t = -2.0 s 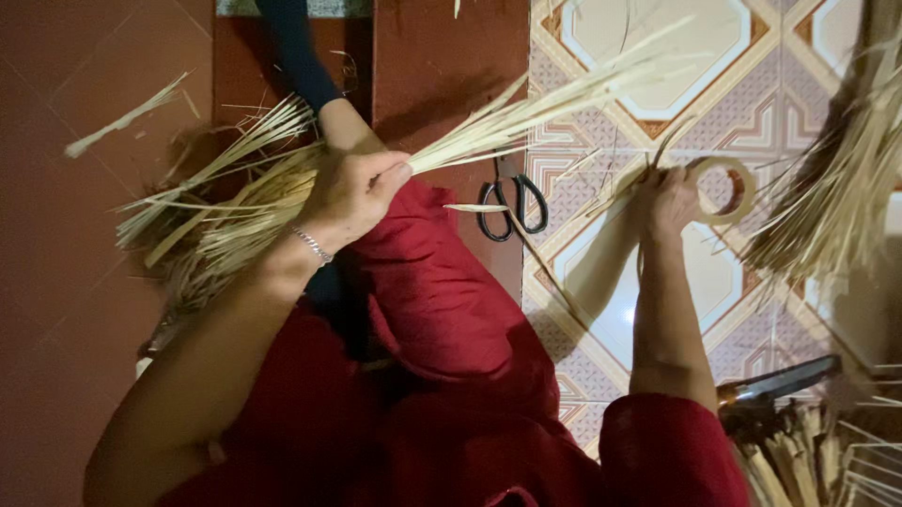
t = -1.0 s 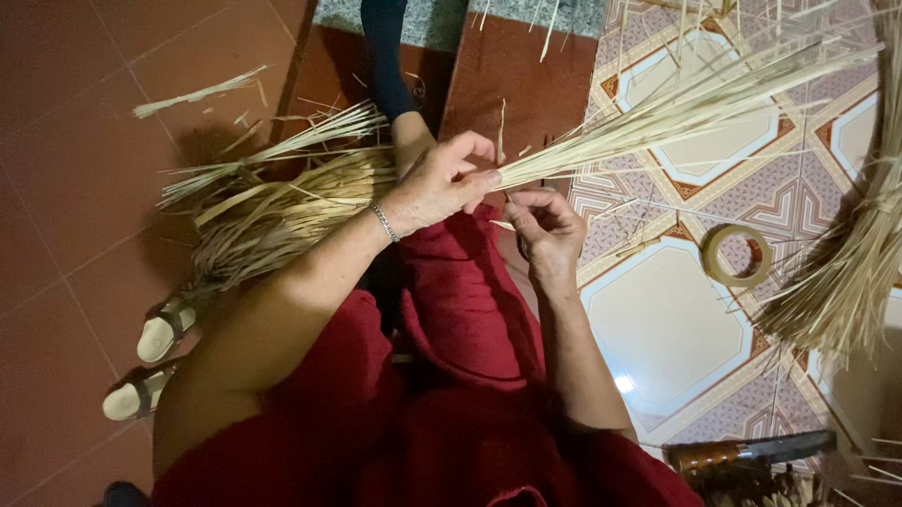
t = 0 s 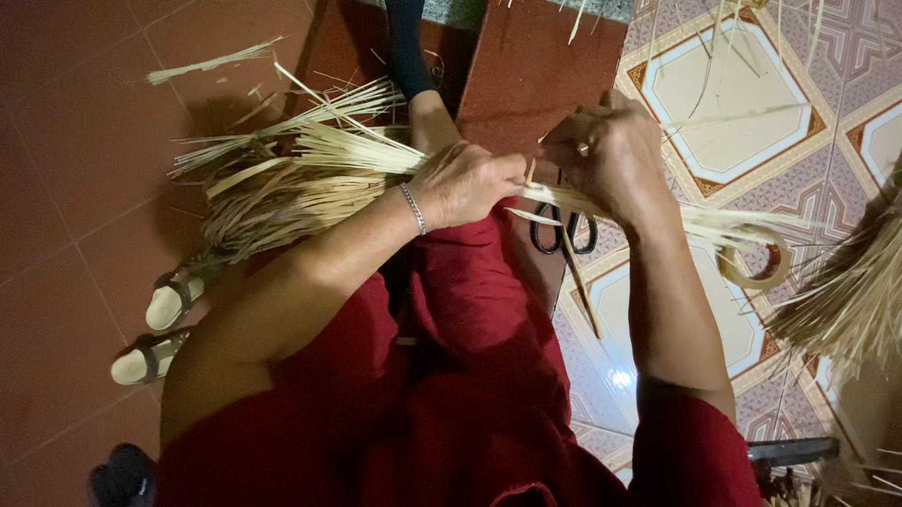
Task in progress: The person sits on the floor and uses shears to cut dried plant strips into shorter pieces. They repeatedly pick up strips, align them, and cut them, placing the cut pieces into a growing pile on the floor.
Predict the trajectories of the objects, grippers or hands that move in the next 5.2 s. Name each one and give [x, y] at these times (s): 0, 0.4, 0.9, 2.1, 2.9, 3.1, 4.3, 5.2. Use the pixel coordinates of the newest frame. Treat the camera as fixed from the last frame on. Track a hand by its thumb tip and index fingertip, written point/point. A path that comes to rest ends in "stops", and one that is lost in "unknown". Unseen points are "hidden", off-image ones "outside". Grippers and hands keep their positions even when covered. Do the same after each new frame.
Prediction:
small bundle of pale dried strips: [530, 190] [541, 186] [517, 139] [504, 158] [506, 156] [508, 148] [454, 92] [445, 82]
black-handled shears: [564, 211] [564, 211] [564, 211] [564, 211] [564, 211] [564, 211] [564, 211] [593, 223]
thin dried binding strip: [533, 169] [546, 181] [514, 142] [516, 155] [520, 150] [516, 145] [474, 125] [471, 118]
long wide dried strip: [578, 279] [578, 279] [578, 279] [578, 279] [578, 279] [578, 279] [578, 279] [583, 323]
left hand: [519, 186]/[509, 186] [525, 184]/[525, 187] [509, 131]/[500, 139] [489, 160]/[492, 152] [490, 160]/[496, 159] [488, 150]/[497, 140] [440, 97]/[452, 78] [448, 86]/[443, 68]
right hand: [541, 136]/[552, 130] [542, 159]/[545, 160] [513, 166]/[523, 151] [506, 163]/[503, 145] [518, 150]/[519, 138] [520, 147]/[526, 138] [578, 232]/[584, 232] [607, 239]/[577, 233]

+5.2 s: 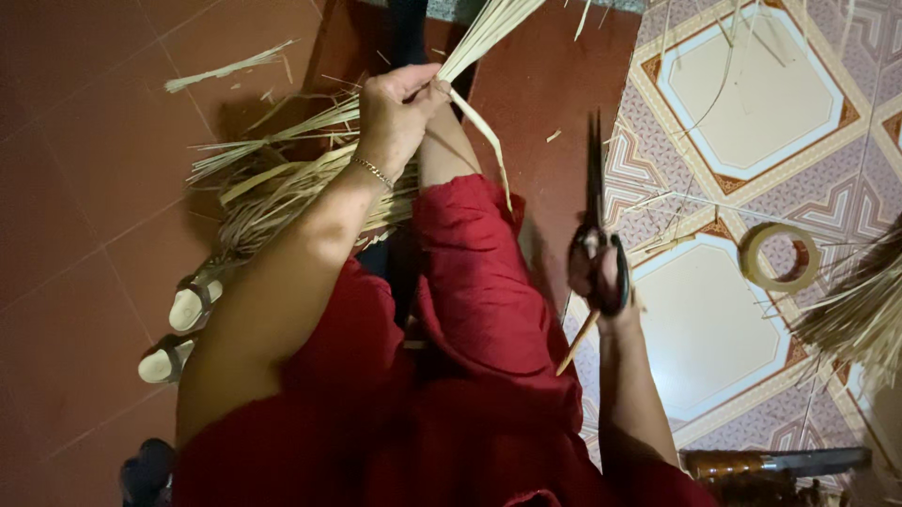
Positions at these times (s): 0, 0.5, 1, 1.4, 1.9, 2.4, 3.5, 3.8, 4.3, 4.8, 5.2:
small bundle of pale dried strips: [443, 79] [451, 85] [463, 88] [461, 95] [482, 125] [490, 145] [481, 136] [482, 140] [481, 144] stops
black-handled shears: [596, 225] [499, 228] [512, 214] [559, 205] [544, 213] [565, 235] stops
thin dried binding strip: [471, 115] [470, 106] [478, 107] [472, 115] [482, 141] [483, 140] [477, 142] [478, 144] [478, 150] stops
long wide dried strip: [588, 327] [526, 285] [508, 302] [556, 259] [556, 280] hidden hidden hidden hidden hidden hidden
left hand: [445, 84]/[440, 64] [457, 93]/[452, 73] [467, 99]/[467, 77] [461, 102]/[460, 77] [480, 123]/[474, 120] [478, 144]/[476, 148] [469, 140]/[468, 134] [469, 143]/[470, 139] [464, 150]/[470, 138] [466, 149]/[458, 147] [464, 134]/[454, 132]
right hand: [615, 239]/[584, 231] [559, 234]/[495, 276] [552, 222]/[489, 210] [560, 219]/[576, 202] [537, 223]/[553, 212] [489, 166]/[482, 147] [479, 152]/[482, 140] [484, 154]/[480, 147] [490, 157]/[484, 152] [491, 157]/[490, 160] [497, 160]/[498, 168]

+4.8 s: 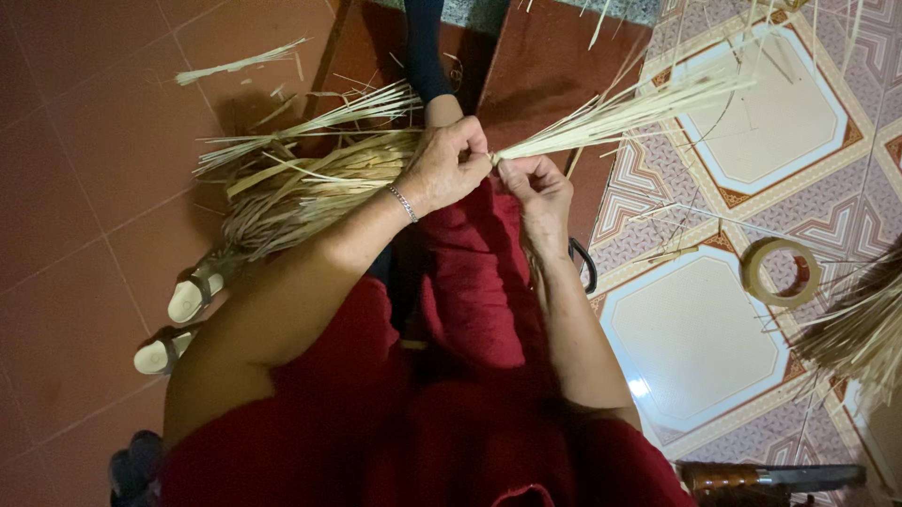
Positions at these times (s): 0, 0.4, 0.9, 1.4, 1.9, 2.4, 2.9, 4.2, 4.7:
small bundle of pale dried strips: [496, 158] [494, 155] [499, 151] [499, 157] [504, 147] [513, 140] [506, 98] [504, 92] [516, 99]
black-handled shears: [575, 253] [575, 253] [575, 253] [575, 253] [575, 253] [575, 253] [565, 227] [578, 224] [553, 220]
thin dried binding strip: [495, 159] [492, 159] [505, 159] [498, 160] [505, 150] [513, 146] [515, 111] [523, 92] [522, 105]
long wide dried strip: hidden hidden hidden [588, 305] [588, 305] [588, 305] [588, 302] [569, 265] [530, 255]
left hand: [481, 156]/[473, 153] [479, 141]/[470, 139] [491, 147]/[487, 142] [492, 144]/[484, 144] [503, 122]/[490, 122] [512, 120]/[502, 123] [502, 106]/[500, 99] [513, 98]/[511, 85] [524, 112]/[521, 96]
right hand: [505, 164]/[504, 167] [512, 167]/[512, 175] [515, 169]/[514, 174] [507, 166]/[512, 174] [514, 162]/[517, 172] [535, 162]/[528, 161] [607, 264]/[609, 265] [612, 257]/[564, 220] [562, 235]/[547, 207]

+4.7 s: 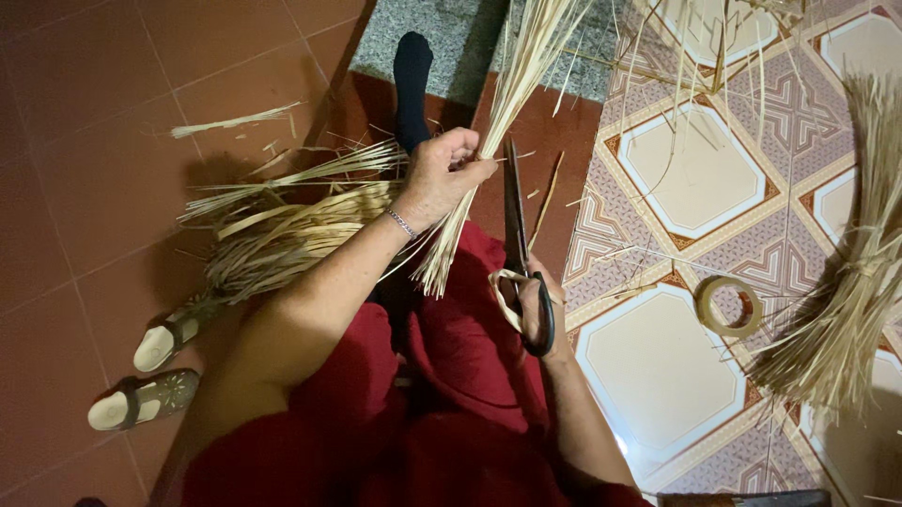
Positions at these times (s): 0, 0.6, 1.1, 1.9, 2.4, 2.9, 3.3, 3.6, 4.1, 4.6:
small bundle of pale dried strips: [483, 155] [458, 116] [427, 113] [482, 157] [473, 142] [498, 183] [779, 279] [831, 314] [771, 291] [771, 291]
black-handled shears: [521, 261] [554, 273] [531, 281] [532, 290] [532, 290] [532, 290] [532, 290] [532, 290] [532, 290] [540, 288]
thin dried binding strip: [489, 159] [468, 115] [435, 112] [496, 147] [482, 137] [503, 183] hidden hidden hidden hidden
long wide dried strip: [503, 293] [560, 289] [550, 355] [548, 355] [547, 355] [547, 355] [547, 355] [547, 355] [547, 355] hidden
left hand: [491, 165]/[488, 153] [465, 122]/[466, 106] [425, 113]/[435, 97] [490, 151]/[487, 152] [477, 141]/[478, 141] [510, 179]/[521, 161] [506, 227]/[519, 198] [508, 232]/[522, 206] [515, 226]/[520, 207] [475, 208]/[482, 192]
right hand: [530, 269]/[515, 248] [547, 279]/[572, 260] [546, 300]/[549, 286] [536, 265]/[551, 260] [546, 275]/[554, 278] [530, 283]/[527, 266] [730, 321]/[731, 315] [778, 359]/[784, 358] [737, 345]/[771, 337] [548, 308]/[566, 295]

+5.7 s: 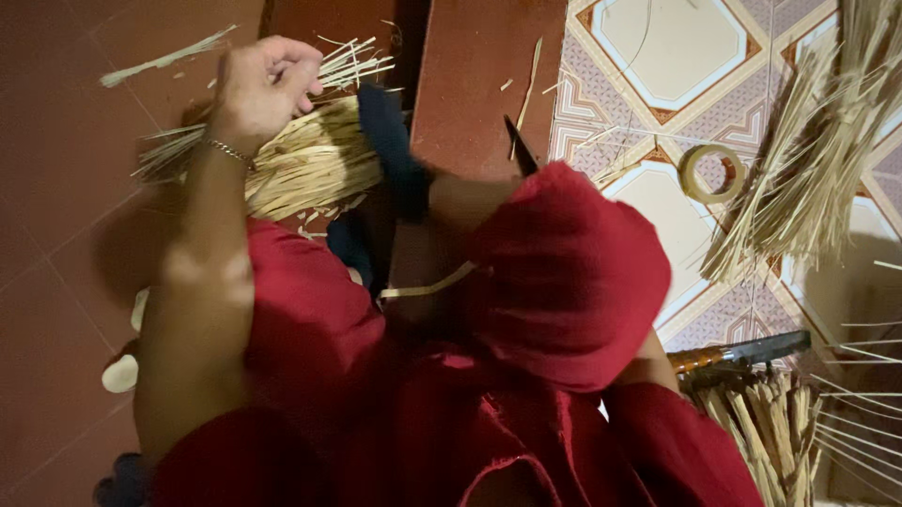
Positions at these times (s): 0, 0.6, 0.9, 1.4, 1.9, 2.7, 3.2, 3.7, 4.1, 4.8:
small bundle of pale dried strips: [768, 155] [768, 155] [768, 155] [768, 155] [768, 155] [768, 155] [791, 148] [677, 162] [545, 141] [568, 131]
black-handled shears: [524, 155] [551, 121] [552, 122] [611, 158] [625, 198] [612, 269] [596, 276] stops
long wide dried strip: [427, 287] [521, 144] [477, 133] [452, 303] [424, 307] [354, 195] [194, 98] [257, 101] [259, 123] [189, 134]
left hand: [310, 67]/[317, 63] [522, 161]/[524, 159] [431, 102]/[443, 103] [403, 283]/[410, 273] [423, 268]/[424, 263] [369, 197]/[363, 192] [199, 106]/[206, 109] [258, 103]/[257, 126] [254, 141]/[251, 134] [181, 148]/[186, 140]
right hand: [559, 192]/[569, 189] [535, 149]/[557, 123] [546, 144]/[569, 119] [539, 157]/[553, 134] [618, 271]/[639, 258] [616, 287]/[624, 289] [738, 242]/[742, 250] [609, 261]/[613, 259] [499, 238]/[516, 206] [570, 256]/[577, 220]

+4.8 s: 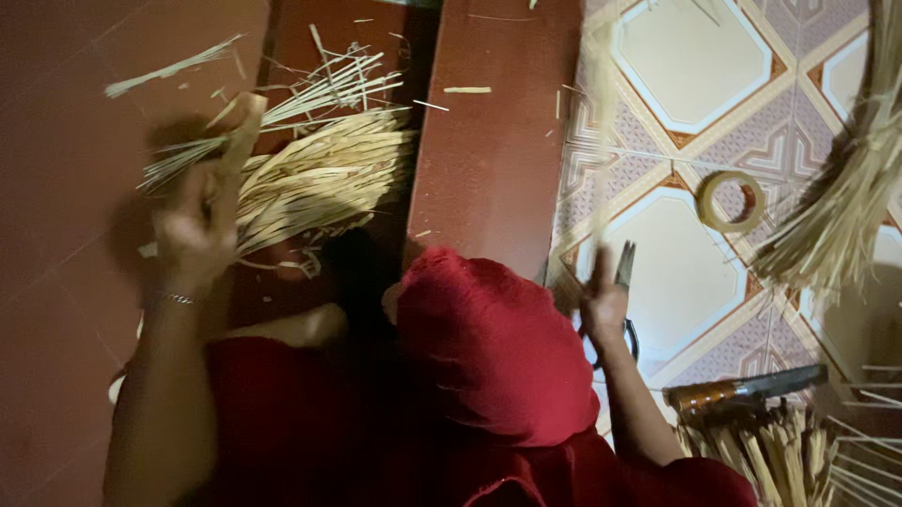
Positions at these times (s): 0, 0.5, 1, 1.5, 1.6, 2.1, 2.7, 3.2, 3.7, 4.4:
small bundle of pale dried strips: [603, 155] [455, 115] [561, 119] [668, 198] [631, 199] [508, 160] [565, 143] [681, 165] [689, 169] [689, 169]
thin dried binding strip: hidden [452, 112] [558, 117] [664, 199] [627, 200] [506, 160] [565, 142] [683, 165] [690, 169] [690, 169]
long wide dried strip: [233, 162] [249, 154] [275, 140] [275, 127] [288, 121] [298, 113] [269, 116] [408, 93] [497, 104] [523, 122]
left hand: [228, 178]/[231, 170] [241, 182]/[238, 171] [270, 170]/[262, 163] [267, 152]/[265, 151] [278, 147]/[275, 153] [286, 129]/[288, 133] [284, 113]/[303, 121] [429, 109]/[446, 113] [519, 136]/[539, 133] [410, 136]/[410, 114]
right hand: [599, 279]/[610, 245] [489, 216]/[489, 186] [547, 220]/[546, 207] [610, 292]/[635, 274] [604, 302]/[624, 283] [520, 271]/[529, 238] [607, 258]/[606, 230] [713, 271]/[717, 255] [692, 230]/[717, 223] [572, 158]/[588, 135]

